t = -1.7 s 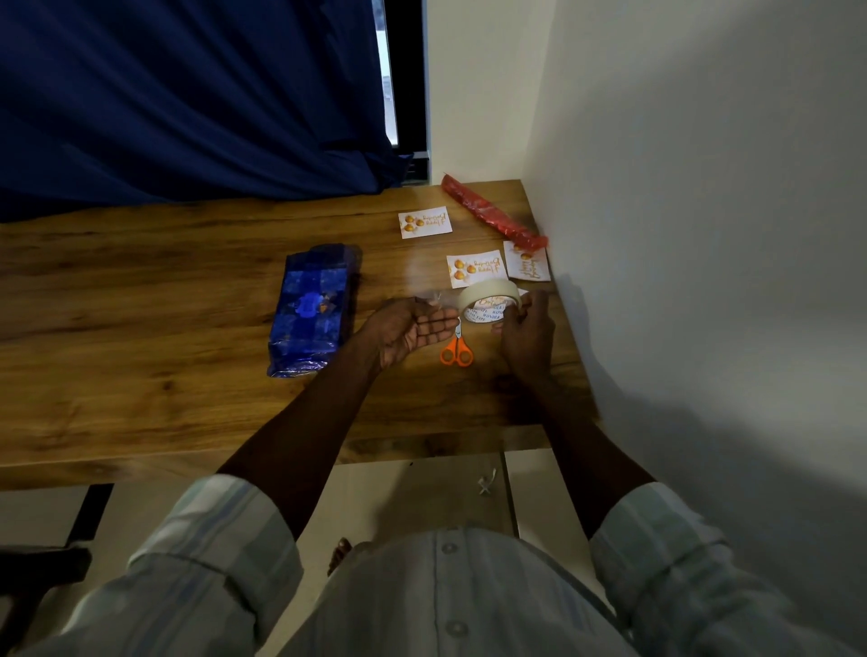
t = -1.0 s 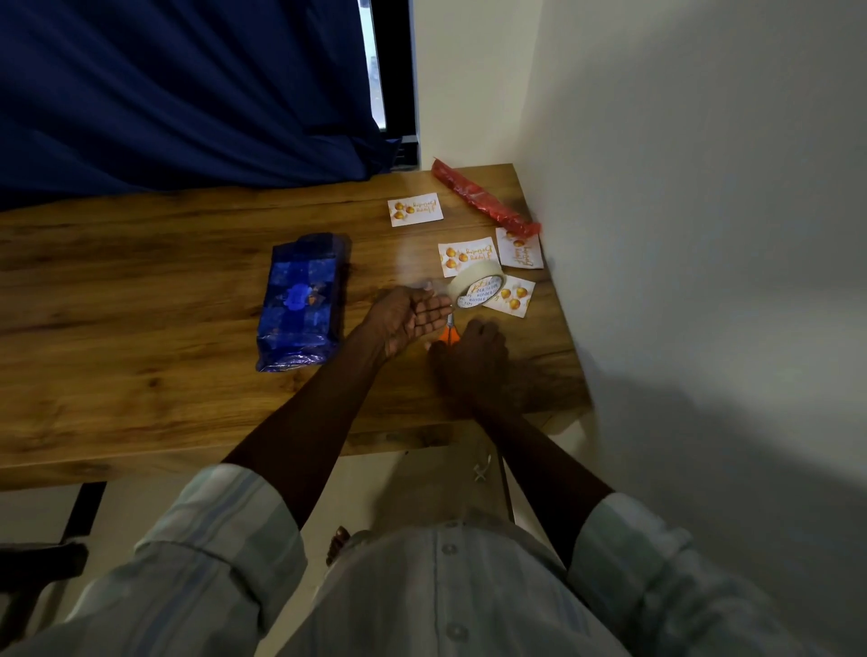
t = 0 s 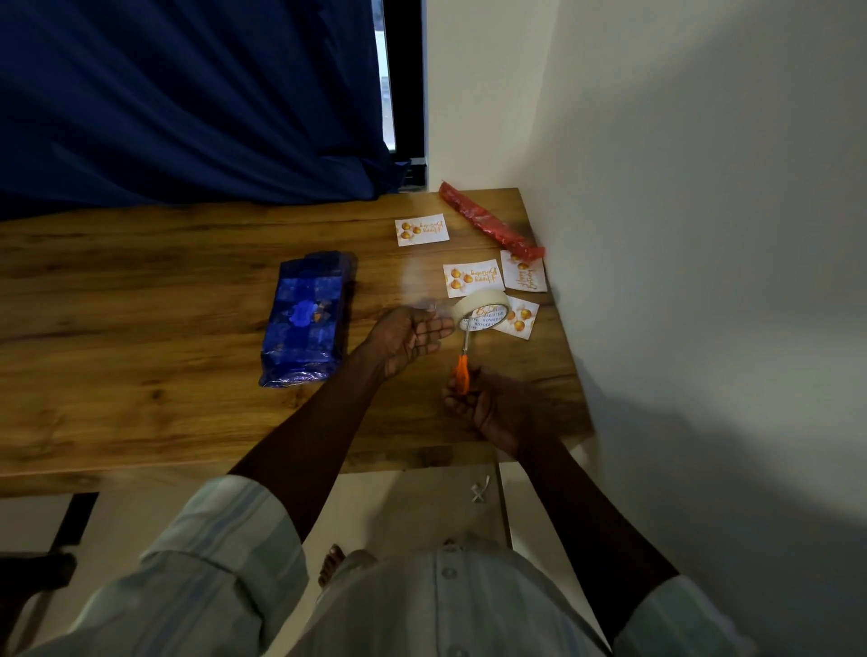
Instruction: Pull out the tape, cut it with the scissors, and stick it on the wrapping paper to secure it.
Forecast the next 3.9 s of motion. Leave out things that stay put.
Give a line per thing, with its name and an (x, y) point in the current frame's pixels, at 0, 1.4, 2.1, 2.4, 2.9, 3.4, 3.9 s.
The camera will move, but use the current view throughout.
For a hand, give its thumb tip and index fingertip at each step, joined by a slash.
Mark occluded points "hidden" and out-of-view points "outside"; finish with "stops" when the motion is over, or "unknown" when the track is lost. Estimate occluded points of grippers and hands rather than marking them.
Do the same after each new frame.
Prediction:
orange-handled scissors: (463, 360) (450, 337) (450, 333) (449, 334) (431, 353) (475, 387) (482, 390)
right hand: (465, 376)/(455, 372) (445, 343)/(441, 361) (449, 344)/(441, 350) (444, 338)/(443, 348) (421, 370)/(427, 366) (476, 400)/(483, 383) (502, 300)/(507, 277)

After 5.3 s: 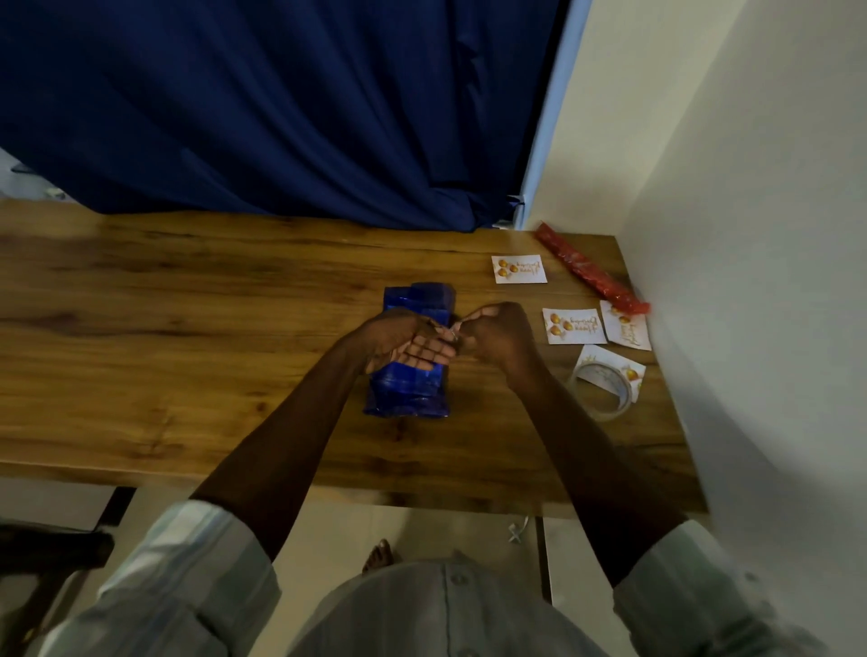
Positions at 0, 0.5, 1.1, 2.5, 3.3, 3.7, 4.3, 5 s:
piece of clear tape: (451, 326) (359, 295) hidden (347, 369) (356, 341) (363, 349) stops
left hand: (442, 335)/(453, 341) (395, 296)/(389, 313) (371, 299)/(363, 314) (396, 347)/(389, 343) (397, 339)/(391, 345) (390, 338)/(379, 331) (385, 339)/(387, 343) (393, 331)/(380, 324)
right hand: (459, 327)/(459, 329) (353, 296)/(359, 295) (350, 285)/(395, 278) (418, 373)/(402, 349) (425, 344)/(421, 339) (414, 345)/(412, 306) (408, 335)/(383, 318) (419, 351)/(425, 339)

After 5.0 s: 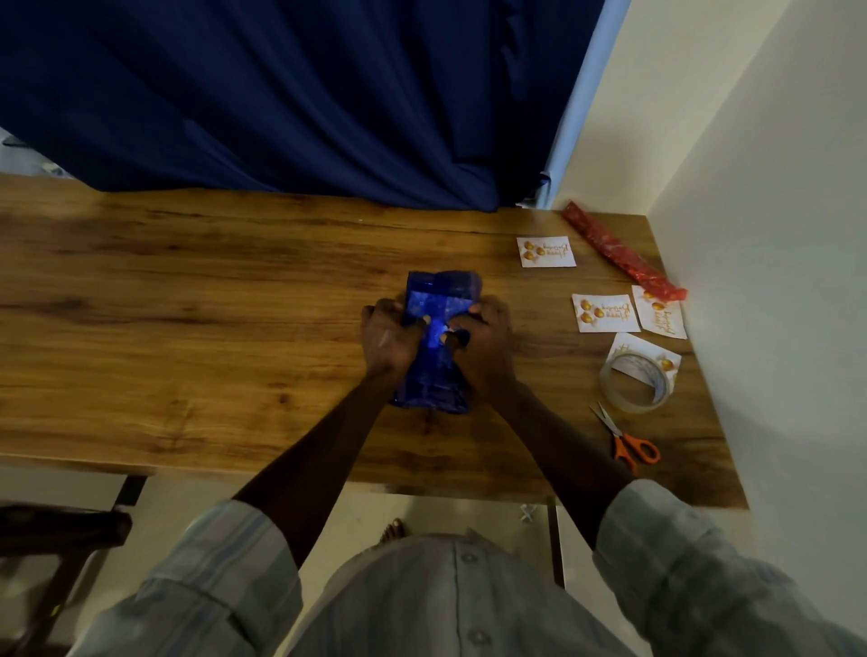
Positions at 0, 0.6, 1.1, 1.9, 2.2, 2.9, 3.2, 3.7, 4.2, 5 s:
piece of clear tape: (385, 339) (358, 332) (363, 333) (363, 333) (366, 333) (365, 333) (365, 334) (363, 336) (367, 338) (374, 336)
left hand: (421, 318)/(407, 311) (417, 336)/(403, 327) (426, 334)/(413, 328) (427, 332)/(412, 338) (429, 331)/(410, 340) (428, 333)/(415, 337) (432, 333)/(416, 336) (426, 325)/(416, 329) (434, 351)/(417, 340) (400, 344)/(399, 342)
right hand: (448, 340)/(453, 327) (439, 340)/(474, 304) (399, 395)/(437, 344) (434, 402)/(437, 395) (431, 398)/(440, 401) (445, 388)/(446, 383) (427, 391)/(429, 394) (419, 393)/(420, 385) (413, 398)/(418, 394) (373, 330)/(391, 326)

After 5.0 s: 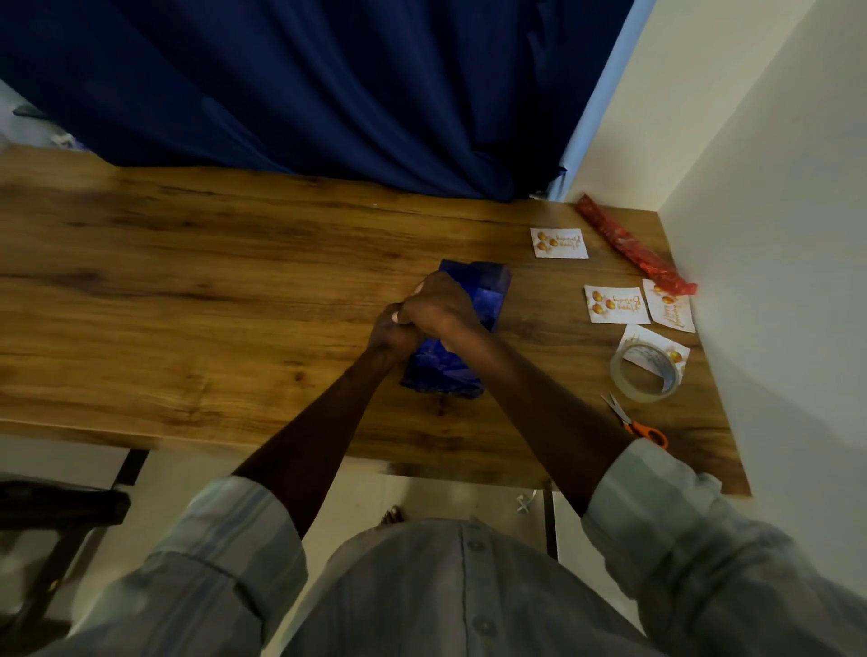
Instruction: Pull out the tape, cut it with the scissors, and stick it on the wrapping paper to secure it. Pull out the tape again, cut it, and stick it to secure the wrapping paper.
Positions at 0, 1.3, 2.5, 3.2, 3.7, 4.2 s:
piece of clear tape: (394, 316) (449, 296) (435, 303) hidden hidden hidden
left hand: (415, 327)/(413, 326) (445, 337)/(427, 326) (442, 334)/(424, 322) (441, 312)/(436, 311) (502, 272)/(494, 291) (585, 332)/(579, 344)
right hand: (394, 310)/(410, 307) (453, 301)/(450, 304) (436, 301)/(445, 287) (475, 307)/(481, 308) (608, 314)/(611, 317) (658, 381)/(673, 385)

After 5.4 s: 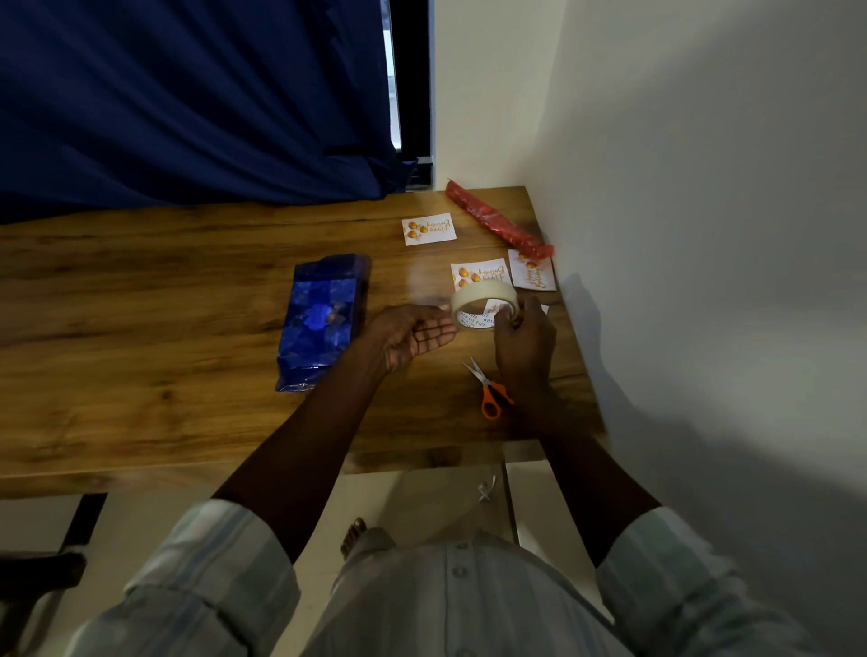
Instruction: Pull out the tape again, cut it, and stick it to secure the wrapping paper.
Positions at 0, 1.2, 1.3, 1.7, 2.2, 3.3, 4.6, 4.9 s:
roll of clear tape: (485, 303) (499, 309) (502, 310) (507, 316) (514, 321) stops
orange-handled scissors: (489, 389) (489, 389) (489, 389) (489, 389) (491, 381) (491, 366) (481, 340) (480, 342)
left hand: (449, 316)/(450, 317) (440, 321)/(449, 322) (447, 322)/(457, 324) (455, 320)/(465, 322) (457, 317)/(465, 316) (463, 317)/(472, 318) stops
right hand: (507, 306)/(514, 300) (520, 308)/(528, 297) (523, 309)/(529, 304) (523, 323)/(545, 318) (488, 391)/(500, 396) (493, 378)/(477, 376) (480, 350)/(471, 361) (482, 351)/(472, 360)

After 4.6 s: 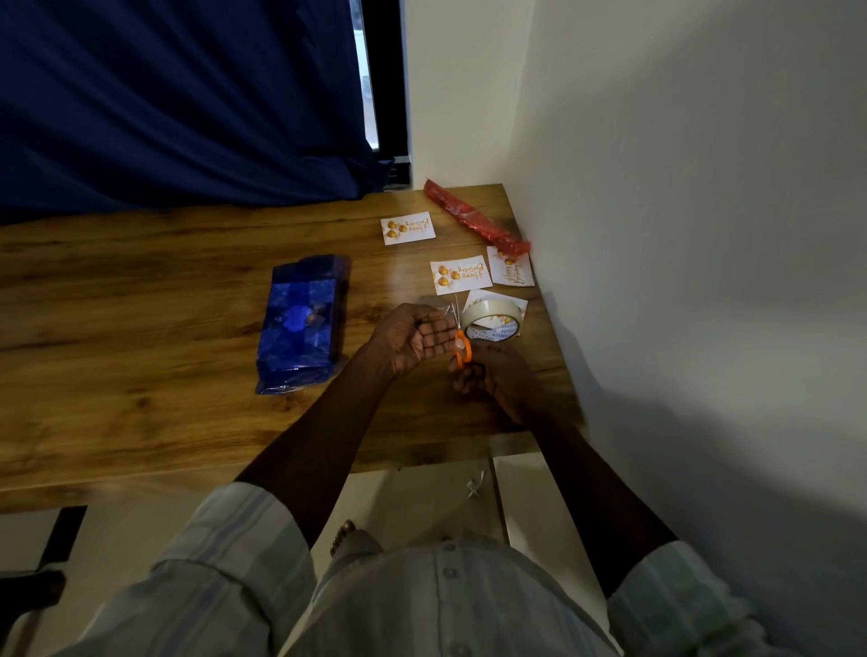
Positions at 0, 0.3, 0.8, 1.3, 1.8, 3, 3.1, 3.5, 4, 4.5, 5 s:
roll of clear tape: (492, 320) (492, 320) (492, 320) (492, 320) (468, 325) (485, 331) stops
orange-handled scissors: (461, 337) (460, 339) (456, 341) (443, 381) (441, 400) stops
piece of clear tape: hidden hidden (431, 309) (406, 311) (414, 326) (365, 298) (355, 295) (309, 282) (277, 268) (202, 265) hidden
left hand: (440, 318)/(447, 319) (440, 319)/(449, 320) (436, 320)/(447, 321) (407, 322)/(417, 318) (417, 334)/(426, 331) (360, 299)/(367, 297) (348, 297)/(352, 295) (301, 288)/(306, 286) (270, 271)/(280, 274) (239, 271)/(248, 281) unknown
right hand: (460, 347)/(451, 358) (462, 349)/(452, 357) (455, 345)/(446, 360) (448, 401)/(459, 387) (473, 356)/(482, 325) (364, 278)/(376, 297) (351, 283)/(362, 294) (312, 282)/(314, 285) (282, 265)/(279, 271) (186, 266)/(195, 271) (187, 270)/(204, 274)

